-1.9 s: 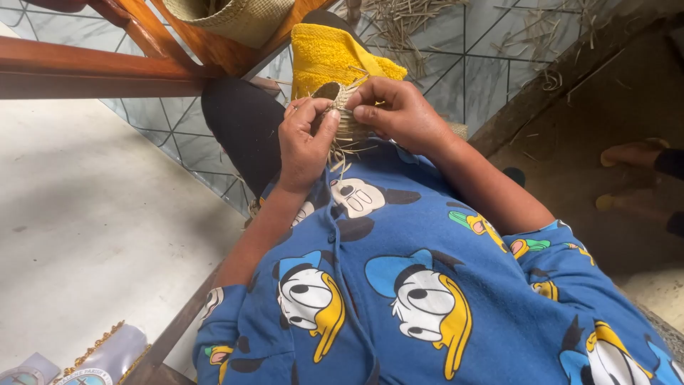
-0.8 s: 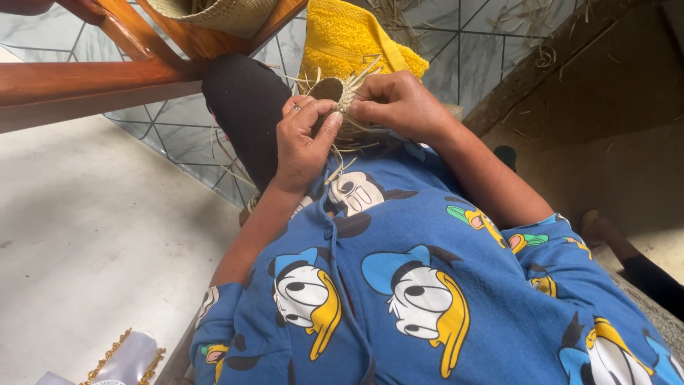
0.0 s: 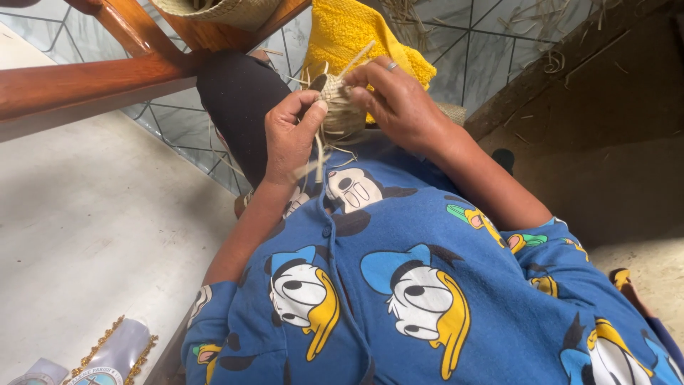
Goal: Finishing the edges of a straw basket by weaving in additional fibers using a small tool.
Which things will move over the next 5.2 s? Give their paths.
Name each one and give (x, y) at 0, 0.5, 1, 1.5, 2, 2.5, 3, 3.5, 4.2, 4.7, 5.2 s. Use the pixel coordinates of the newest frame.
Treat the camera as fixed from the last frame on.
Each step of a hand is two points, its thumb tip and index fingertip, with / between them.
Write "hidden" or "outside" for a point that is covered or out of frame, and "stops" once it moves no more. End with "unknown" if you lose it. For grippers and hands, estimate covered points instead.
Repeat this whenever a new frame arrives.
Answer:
small woven straw basket: (338, 105) (331, 105) (349, 74) (390, 57) (358, 66) (243, 23) (311, 93) (290, 85) (339, 98) (328, 84) (339, 100)
yellow towel: (357, 45) (357, 45) (357, 45) (357, 45) (357, 45) (342, 90) (328, 69) (329, 68) (333, 49) stops
left hand: (322, 104)/(327, 108) (315, 107)/(319, 112) (335, 62)/(336, 68) (367, 47)/(382, 58) (354, 88)/(352, 77) (258, 84)/(247, 76) (305, 116)/(313, 111) (289, 114)/(291, 110) (339, 118)/(342, 103) (328, 101)/(331, 95) (349, 107)/(351, 99)
right hand: (354, 91)/(349, 85) (354, 94)/(345, 89) (373, 77)/(368, 68) (412, 47)/(410, 38) (420, 55)/(415, 38) (417, 63)/(407, 53) (387, 73)/(383, 60) (383, 77)/(381, 60) (388, 55)/(377, 21) (315, 74)/(294, 47) (319, 84)/(301, 68)

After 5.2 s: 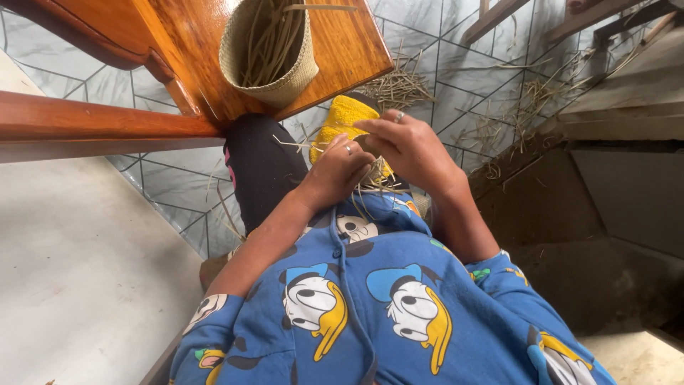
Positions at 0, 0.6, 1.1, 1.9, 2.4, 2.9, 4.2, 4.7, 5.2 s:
small woven straw basket: (370, 156) (366, 145) (378, 147) (372, 156) (369, 162) (364, 164) (371, 144) stops
left hand: (368, 167)/(371, 162) (363, 148)/(366, 139) (353, 159)/(362, 154) (360, 160)/(364, 154) (360, 159)/(366, 159) (355, 152)/(366, 155) (365, 159)/(358, 159) (371, 158)/(367, 157) (355, 148)/(358, 147)
right hand: (368, 138)/(359, 125) (385, 154)/(375, 146) (407, 147)/(397, 141) (390, 160)/(377, 156) (394, 165)/(375, 163) (376, 164)/(368, 160) (387, 150)/(380, 148) (384, 150)/(377, 149) (381, 147)/(376, 146)

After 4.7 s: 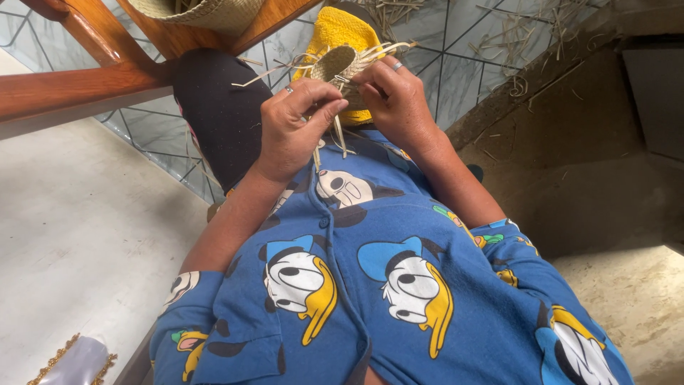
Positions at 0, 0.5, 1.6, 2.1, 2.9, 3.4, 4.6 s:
small woven straw basket: (346, 79) (342, 75) (338, 80) (350, 81) (349, 92) (342, 93) (341, 83)
left hand: (346, 100)/(339, 101) (327, 86)/(331, 85) (331, 89)/(323, 88) (333, 91)/(348, 67) (335, 98)/(347, 82) (330, 89)/(332, 82) (345, 99)/(344, 95)
right hand: (368, 84)/(358, 83) (363, 81)/(355, 80) (355, 98)/(356, 98) (367, 89)/(360, 84) (391, 103)/(359, 90) (397, 110)/(373, 99) (371, 102)/(369, 103)

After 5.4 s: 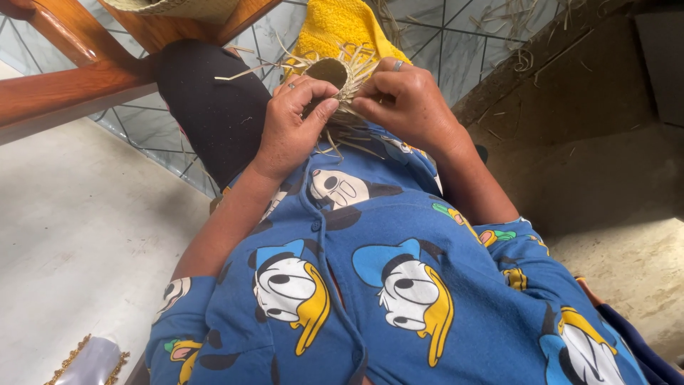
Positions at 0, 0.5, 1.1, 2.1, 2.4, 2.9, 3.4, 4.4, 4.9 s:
small tool with lilac handle: hidden hidden (453, 112) (436, 113) (430, 102) (428, 96) hidden hidden hidden
left hand: (337, 102)/(335, 97) (342, 105)/(343, 102) (336, 90)/(345, 89) (342, 101)/(351, 91) (338, 103)/(349, 98) (334, 102)/(334, 82) (332, 96)/(334, 82) (316, 108)/(324, 104) (322, 111)/(327, 104)
right hand: (357, 100)/(367, 104) (358, 103)/(366, 108) (367, 89)/(359, 90) (370, 93)/(354, 90) (357, 96)/(352, 95) (361, 90)/(346, 91) (349, 99)/(348, 92) (364, 101)/(361, 96) (346, 111)/(347, 112)

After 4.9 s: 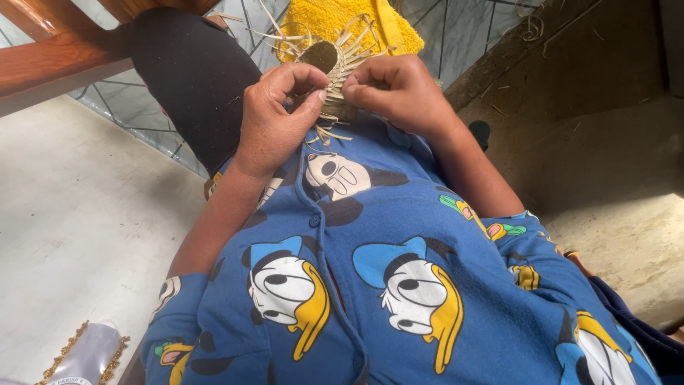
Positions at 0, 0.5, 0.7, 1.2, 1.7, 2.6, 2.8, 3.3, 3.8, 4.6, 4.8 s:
small woven straw basket: (330, 77) (332, 81) (331, 81) (331, 78) (325, 80) (319, 42) (329, 49) (348, 47) (334, 33) (335, 75) (336, 76)
small tool with lilac handle: hidden hidden hidden hidden hidden hidden (503, 85) hidden hidden (475, 84) (473, 84)
left hand: (320, 92)/(326, 85) (324, 100)/(328, 94) (321, 96)/(318, 92) (308, 79)/(319, 72) (318, 94)/(318, 96) (330, 67)/(319, 41) (328, 78)/(325, 50) (315, 96)/(361, 81) (310, 86)/(344, 68) (316, 74)/(325, 49) (317, 74)/(327, 51)
right hand: (346, 91)/(348, 93) (350, 91)/(352, 96) (347, 89)/(353, 94) (352, 83)/(357, 91) (347, 88)/(348, 90) (410, 6)/outside (377, 62)/(357, 47) (405, 22)/(394, 17) (433, 27)/(429, 12) (371, 70)/(351, 72) (373, 66)/(350, 69)

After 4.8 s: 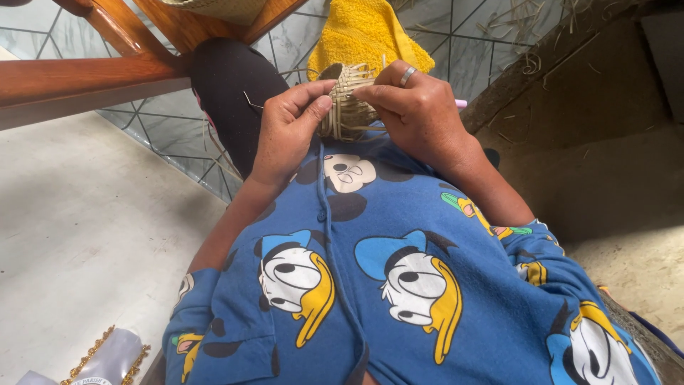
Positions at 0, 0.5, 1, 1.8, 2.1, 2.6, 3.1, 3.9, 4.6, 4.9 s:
small woven straw basket: (345, 99) (346, 103) (344, 111) (340, 86) (339, 78) (339, 73) (338, 79) (333, 87) stops
small tool with lilac handle: (460, 104) (458, 100) (426, 101) hidden hidden (430, 88) (431, 89) hidden hidden hidden
left hand: (330, 97)/(338, 80) (334, 98)/(341, 93) (329, 101)/(327, 120) (354, 121)/(354, 114) (342, 117)/(335, 114) (340, 97)/(339, 104) (334, 100)/(329, 98) (319, 97)/(317, 103) (317, 104)/(316, 106) (322, 100)/(320, 102)
right hand: (376, 92)/(357, 94) (373, 98)/(351, 98) (350, 104)/(347, 107) (352, 85)/(359, 85) (356, 77)/(360, 79) (342, 93)/(342, 89) (342, 91)/(344, 90) (357, 91)/(347, 83) (358, 91)/(349, 88) (353, 95)/(350, 96)

